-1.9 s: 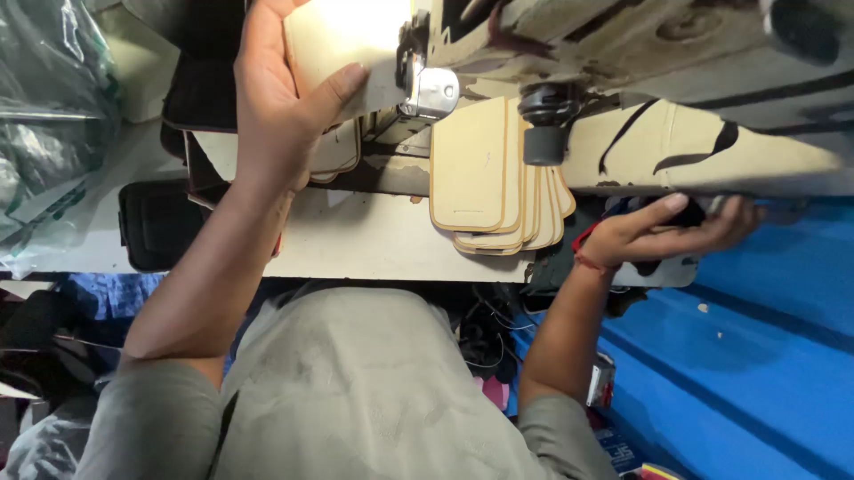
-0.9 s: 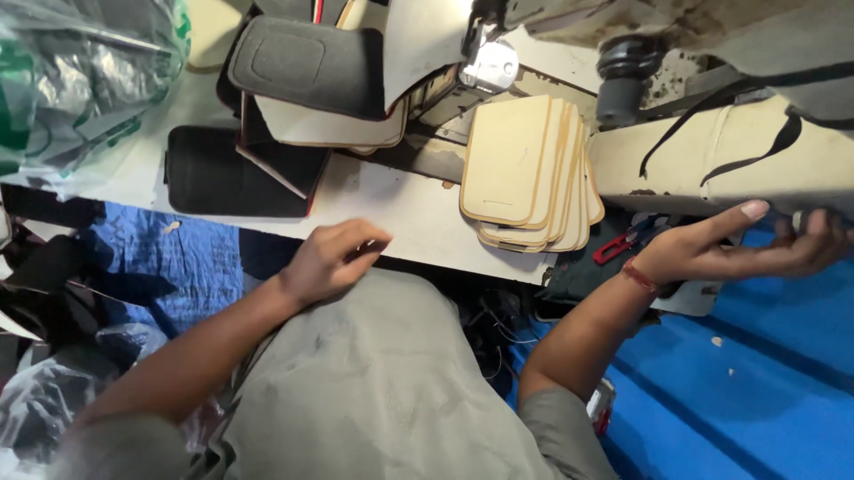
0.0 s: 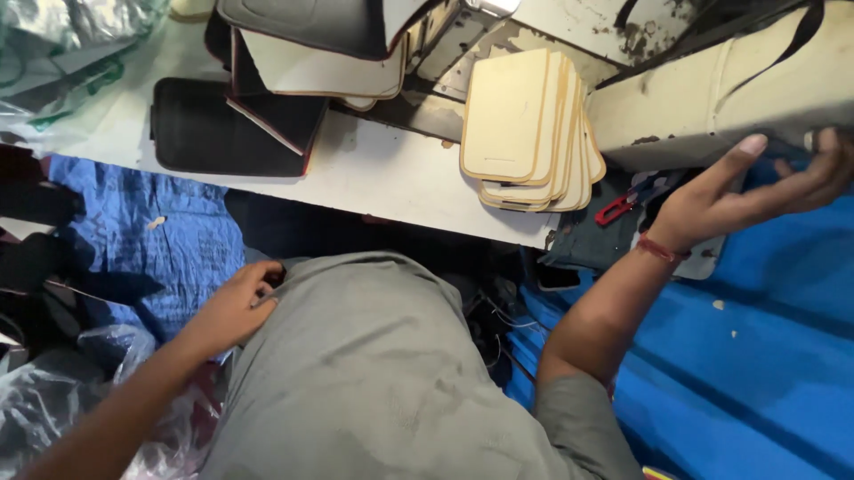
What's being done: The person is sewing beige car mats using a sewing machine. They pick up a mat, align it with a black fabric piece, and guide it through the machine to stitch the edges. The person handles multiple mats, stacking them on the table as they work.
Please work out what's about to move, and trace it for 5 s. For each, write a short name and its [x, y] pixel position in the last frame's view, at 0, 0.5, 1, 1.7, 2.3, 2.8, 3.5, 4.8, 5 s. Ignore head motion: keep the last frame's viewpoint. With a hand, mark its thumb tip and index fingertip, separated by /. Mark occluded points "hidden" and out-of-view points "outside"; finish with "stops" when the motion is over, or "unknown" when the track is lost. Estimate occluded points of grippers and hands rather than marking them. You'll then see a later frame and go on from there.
clear plastic bag with green print: [69, 53] [69, 53] [69, 53] [69, 53] [69, 53] [69, 53] [69, 53] [106, 89] [118, 88]
left hand: [274, 298]/[281, 271] [280, 305]/[287, 292] [271, 284]/[279, 286] [277, 290]/[285, 271] [287, 279]/[310, 261] [287, 295]/[315, 257] [278, 286]/[293, 259] [271, 166]/[254, 102] [268, 171]/[270, 102]
right hand: [761, 140]/[830, 135] [760, 138]/[828, 135] [752, 145]/[825, 139] [753, 146]/[828, 143] [752, 146]/[829, 141] [756, 136]/[834, 132] [747, 134]/[821, 136] [108, 164]/[60, 78] [85, 62]/outside

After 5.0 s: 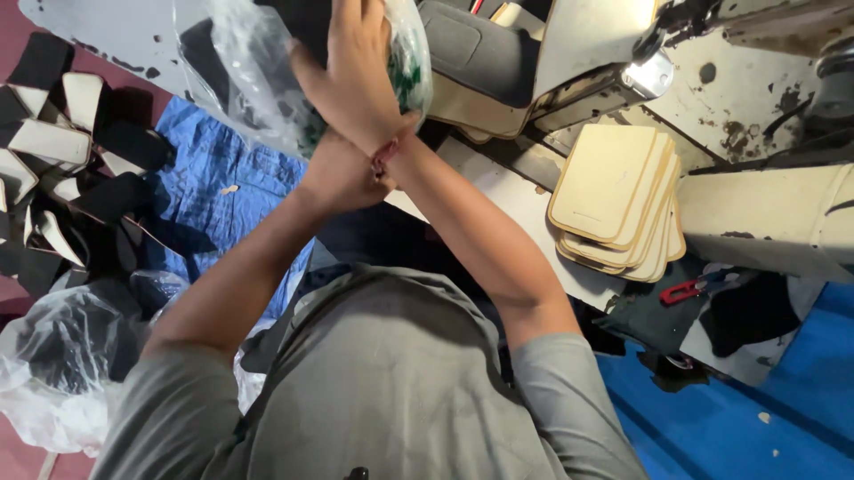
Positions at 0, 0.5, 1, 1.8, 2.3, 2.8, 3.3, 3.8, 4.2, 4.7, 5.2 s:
clear plastic bag with green print: [294, 73] [286, 74] [294, 57] [278, 46] stops
stack of black fabric pieces: [287, 33] [300, 88] [328, 58] [582, 224] [599, 286] [563, 209] [560, 197] [578, 197] [578, 201] [553, 192] [553, 181]
left hand: [392, 175]/[417, 118] [407, 186]/[419, 142] [293, 118]/[261, 89] [231, 36]/outside [516, 255]/[552, 163] [534, 250]/[540, 145] [534, 196]/[535, 132] [511, 242]/[511, 150] [524, 257]/[538, 151] [511, 232]/[507, 149] [513, 208]/[512, 139]
right hand: [294, 49]/outside [288, 103]/[312, 54] [365, 130]/[346, 58] [603, 254]/[648, 210] [663, 288]/[622, 259] [559, 207]/[585, 200] [518, 258]/[557, 203] [535, 268]/[594, 260] [554, 243]/[577, 208] [538, 220]/[573, 184] [515, 218]/[554, 183]

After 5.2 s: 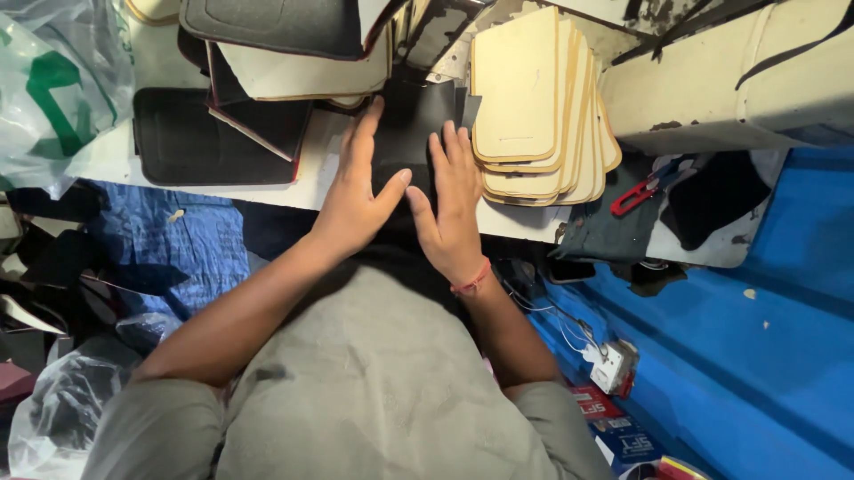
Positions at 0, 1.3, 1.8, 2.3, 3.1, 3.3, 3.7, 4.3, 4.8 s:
clear plastic bag with green print: [60, 87] [98, 112] [97, 102] [97, 94] [51, 193] [77, 194] [94, 177] [156, 348] [159, 313]
stack of black fabric pieces: [414, 147] [380, 172] [377, 174] [382, 171] [356, 189] stops
stack of black fabric pieces: hidden hidden hidden [35, 83] [154, 162] [178, 178] [129, 188] [38, 207] [152, 178]
left hand: [407, 176]/[375, 102] [38, 26]/[8, 22] unknown
right hand: [412, 188]/[439, 135] [418, 196]/[430, 164] [426, 196]/[433, 162] [423, 196]/[433, 163] [274, 176]/[226, 103] [298, 127]/[244, 66] [293, 135]/[240, 64] [264, 288]/[223, 273] [321, 360]/[290, 330]

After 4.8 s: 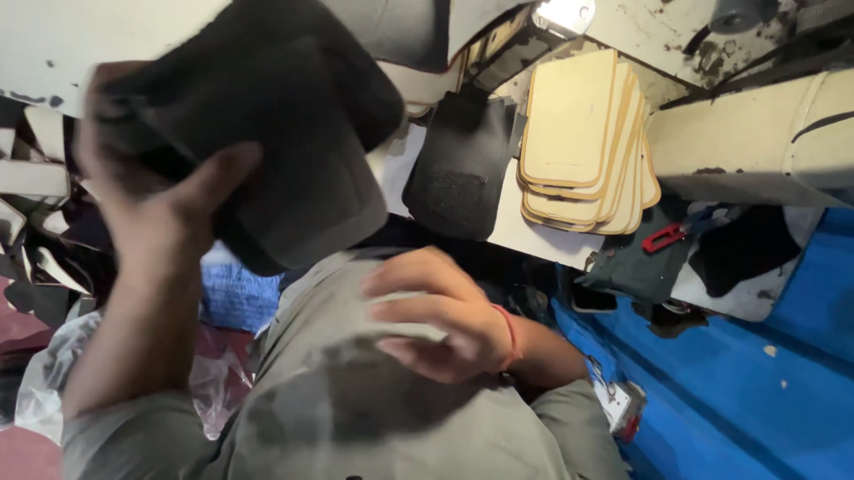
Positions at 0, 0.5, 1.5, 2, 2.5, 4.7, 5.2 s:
clear plastic bag with green print: [228, 266] [262, 203] hidden hidden hidden hidden hidden
stack of black fabric pieces: [460, 167] [460, 167] [460, 167] [492, 174] [480, 166] [456, 155] [453, 161]
stack of black fabric pieces: [260, 133] [458, 166] [472, 164] [478, 163] [466, 159] hidden hidden
pile of stitched black and beige mats: [420, 83] [420, 83] [420, 83] [420, 83] [420, 83] [420, 83] [298, 49]
black stitched mat with red lining: [400, 29] [400, 29] [400, 29] [400, 29] [400, 29] [400, 29] [383, 56]
left hand: [253, 155]/[169, 79] [440, 246]/[456, 169] [434, 172]/[464, 129] [457, 181]/[468, 128] [452, 167]/[454, 120] [276, 18]/outside [296, 99]/outside
right hand: [373, 332]/[354, 295] [457, 244]/[463, 175] [504, 164]/[528, 122] [499, 168]/[536, 123] [489, 156]/[521, 112] [479, 156]/[501, 119] [477, 156]/[503, 118]

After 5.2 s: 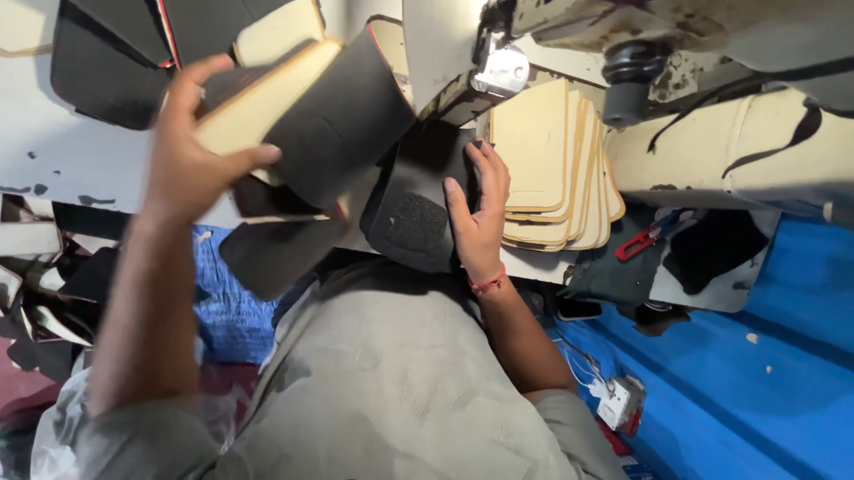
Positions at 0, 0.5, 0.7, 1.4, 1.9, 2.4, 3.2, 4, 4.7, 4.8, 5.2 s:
stack of black fabric pieces: [420, 197] [422, 203] [424, 198] [421, 189] [430, 229] stops
pile of stitched black and beige mats: [267, 113] [223, 80] [210, 70] [220, 59] stops
black stitched mat with red lining: [340, 120] [340, 126] [340, 127] [346, 75] [359, 116] stops
single black fabric piece: hidden hidden hidden [417, 190] [431, 190] [445, 223] [452, 213] [447, 206] hidden hidden hidden
beige mat with tan edging: [530, 144] [530, 144] [530, 144] [530, 144] [530, 144] [530, 144] [528, 130] [625, 165] [432, 201] [430, 199] [426, 193]
right hand: [449, 184]/[470, 147] [450, 184]/[469, 147] [450, 183]/[469, 146] [450, 186]/[477, 151] [463, 190]/[508, 151] [490, 176]/[481, 149] [510, 166]/[568, 125] [621, 187]/[660, 152] [466, 235]/[489, 204] [464, 235]/[488, 204] [474, 226]/[500, 198]

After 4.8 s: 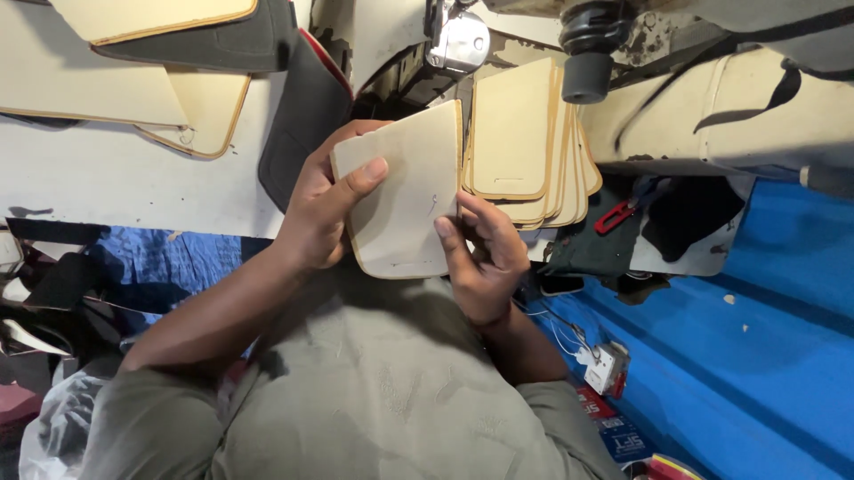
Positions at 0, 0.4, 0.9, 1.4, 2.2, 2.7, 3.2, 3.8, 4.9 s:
beige mat with tan edging: [400, 193] [395, 187] [382, 152] [377, 135] [388, 120] [395, 117] [387, 115] [378, 110] [381, 95]
sewing machine handwheel: hidden hidden hidden hidden [835, 178] [798, 178] hidden hidden hidden
left hand: [381, 167]/[397, 138] [381, 166]/[392, 137] [371, 121]/[367, 84] [371, 91]/[370, 52] [378, 80]/[378, 38] [384, 71]/[385, 28] [379, 67]/[382, 27] [372, 142]/[368, 99] [378, 149]/[375, 107]
right hand: [441, 226]/[462, 193] [448, 217]/[473, 187] [445, 160]/[432, 162] [445, 141]/[435, 145] [776, 165]/[843, 159] [726, 165]/[793, 163] [594, 175]/[619, 153] [427, 192]/[417, 187] [434, 191]/[417, 195]

